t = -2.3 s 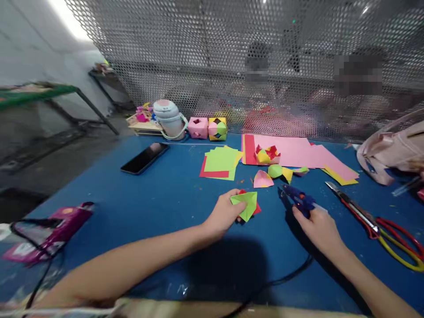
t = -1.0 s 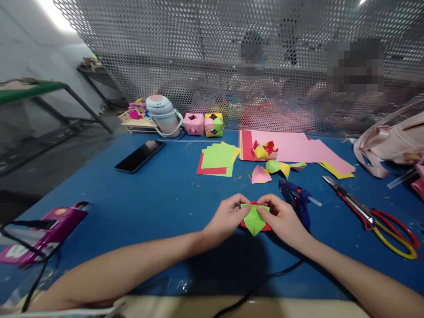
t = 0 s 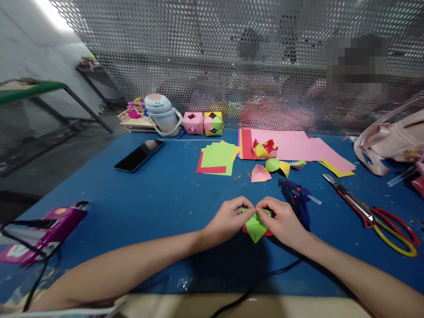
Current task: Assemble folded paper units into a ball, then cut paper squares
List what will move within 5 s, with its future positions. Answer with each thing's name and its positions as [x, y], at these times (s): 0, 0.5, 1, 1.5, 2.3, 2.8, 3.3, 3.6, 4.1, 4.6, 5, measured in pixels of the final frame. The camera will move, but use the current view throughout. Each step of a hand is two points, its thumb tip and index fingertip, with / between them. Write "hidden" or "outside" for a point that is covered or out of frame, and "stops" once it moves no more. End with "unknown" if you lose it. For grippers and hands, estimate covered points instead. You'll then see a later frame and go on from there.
green and red folded paper unit: [256, 227] [257, 224] [254, 207] [253, 218] [252, 210] [250, 214] [248, 201] [249, 205] [248, 206] stops
blue hot glue gun: [295, 193] [295, 193] [295, 193] [295, 193] [295, 193] [295, 193] [295, 193] [296, 194] [282, 221] [275, 219] [277, 220]
left hand: [256, 210]/[253, 215] [251, 213]/[250, 215] [248, 206]/[241, 207] [253, 203]/[255, 208] [248, 198]/[245, 205] [254, 203]/[253, 204] [251, 194]/[248, 194] [253, 198]/[250, 198] [253, 197]/[249, 201] stops
right hand: [258, 208]/[256, 216] [257, 208]/[257, 215] [261, 201]/[261, 201] [257, 205]/[256, 208] [255, 206]/[257, 202] [251, 206]/[253, 203] [303, 219]/[312, 220] [290, 202]/[293, 206] [280, 227]/[279, 225] [275, 224]/[274, 224] [277, 224]/[275, 223]

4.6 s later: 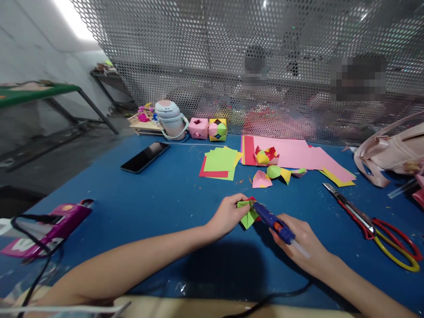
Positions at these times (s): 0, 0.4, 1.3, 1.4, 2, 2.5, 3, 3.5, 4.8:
green and red folded paper unit: [248, 214] [249, 214] [249, 214] [249, 214] [249, 214] [249, 215] [250, 214] [249, 210] [254, 223]
blue hot glue gun: [275, 224] [277, 225] [277, 225] [278, 225] [275, 225] [276, 228] [280, 224] [296, 211] [297, 204]
right hand: [275, 231]/[274, 231] [277, 231]/[275, 230] [279, 232]/[278, 234] [278, 232]/[279, 233] [277, 232]/[277, 233] [276, 234]/[274, 233] [277, 231]/[278, 234] [286, 216]/[280, 223] [259, 211]/[260, 214]

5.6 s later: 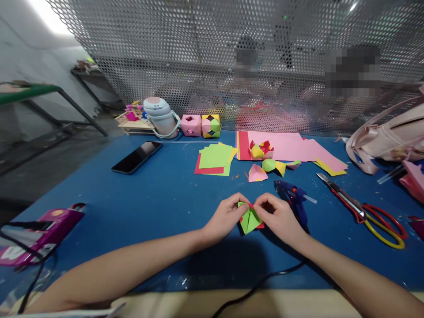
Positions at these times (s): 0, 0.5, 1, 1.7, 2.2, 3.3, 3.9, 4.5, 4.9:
green and red folded paper unit: [250, 219] [252, 223] [250, 208] [250, 214] [246, 204] [247, 206] stops
blue hot glue gun: [291, 194] [291, 194] [291, 194] [291, 194] [291, 194] [282, 217] [274, 217] stops
left hand: [250, 205]/[250, 210] [253, 208]/[252, 214] [246, 206]/[237, 206] [254, 206]/[250, 204] [249, 198]/[247, 198] [248, 200]/[250, 203] [249, 200]/[252, 205] [248, 201]/[253, 202] [250, 200]/[252, 207]
right hand: [255, 206]/[256, 211] [257, 207]/[256, 211] [254, 207]/[255, 205] [257, 205]/[257, 213] [272, 231]/[261, 220] [279, 224]/[281, 227] [274, 222]/[274, 223] stops

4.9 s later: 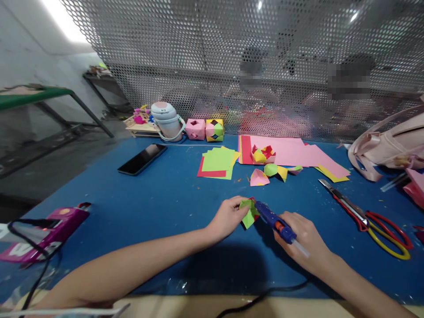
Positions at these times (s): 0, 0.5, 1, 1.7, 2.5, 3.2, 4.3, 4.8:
green and red folded paper unit: [249, 213] [249, 213] [248, 209] [247, 207] [252, 221] [253, 228] [254, 229] [255, 223]
blue hot glue gun: [276, 223] [277, 224] [285, 220] [296, 203] stops
left hand: [251, 205]/[254, 211] [251, 205]/[254, 207] [250, 203]/[253, 203] [251, 200]/[246, 201] [254, 209]/[252, 212] [253, 211]/[254, 218] [253, 215]/[252, 217] [255, 212]/[252, 217]
right hand: [276, 228]/[277, 230] [277, 228]/[278, 230] [280, 225]/[282, 232] [300, 228]/[316, 239] [259, 211]/[259, 213] [258, 213]/[261, 217] [258, 213]/[255, 221] [259, 211]/[259, 219]

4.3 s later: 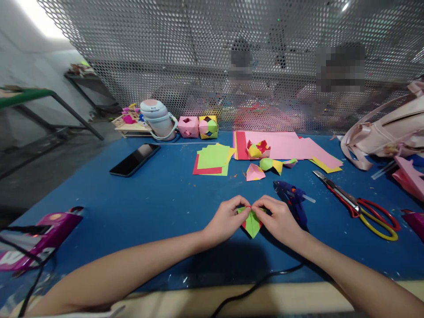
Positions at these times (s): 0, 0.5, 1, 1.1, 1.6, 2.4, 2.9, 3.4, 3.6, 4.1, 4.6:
green and red folded paper unit: [252, 222] [252, 216] [251, 211] [252, 211] [308, 170] [294, 173] stops
blue hot glue gun: [291, 194] [291, 194] [291, 194] [291, 194] [291, 194] [286, 195] [189, 166] [175, 158] stops
left hand: [250, 208]/[249, 211] [252, 205]/[249, 211] [250, 203]/[250, 207] [251, 204]/[250, 205] [263, 241]/[262, 240] [228, 277]/[242, 279] [132, 216]/[141, 214] [102, 223]/[115, 223] [145, 213]/[151, 210] [228, 199]/[236, 197] [250, 165]/[251, 157]
right hand: [255, 206]/[252, 214] [256, 204]/[256, 212] [257, 205]/[260, 216] [257, 206]/[258, 217] [311, 167]/[312, 172] [283, 209]/[289, 213] [182, 177]/[193, 180] [167, 166]/[173, 165] [168, 165]/[177, 168] [264, 189]/[261, 188] [283, 171]/[279, 164]

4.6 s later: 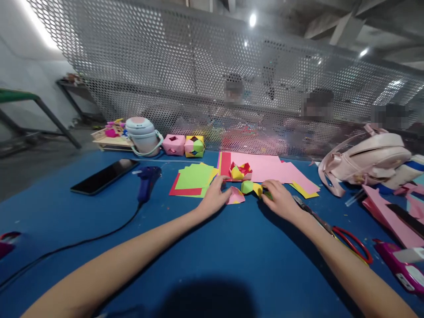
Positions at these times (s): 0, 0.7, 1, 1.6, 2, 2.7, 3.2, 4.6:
green and red folded paper unit: [273, 199] [273, 199] [273, 199] [273, 199] [271, 209] [255, 238] [255, 222] [253, 229]
pink and yellow folded paper unit: [236, 196] [229, 196] [229, 196] [230, 199] [230, 200] [225, 213] [233, 215] [234, 220]
green and yellow folded paper unit: [252, 187] [251, 188] [254, 190] [252, 196] stops
left hand: [230, 188]/[232, 180] [229, 196]/[228, 195] [228, 195]/[224, 194] [230, 195]/[224, 191] [230, 187]/[234, 187] [225, 200]/[232, 201] [234, 214]/[240, 209] [233, 228]/[240, 214]
right hand: [263, 195]/[260, 188] [254, 194]/[252, 188] [254, 199]/[254, 189] [283, 196]/[279, 193] [276, 204]/[275, 206] [255, 247]/[254, 231] [251, 228]/[251, 214] [252, 233]/[247, 219]

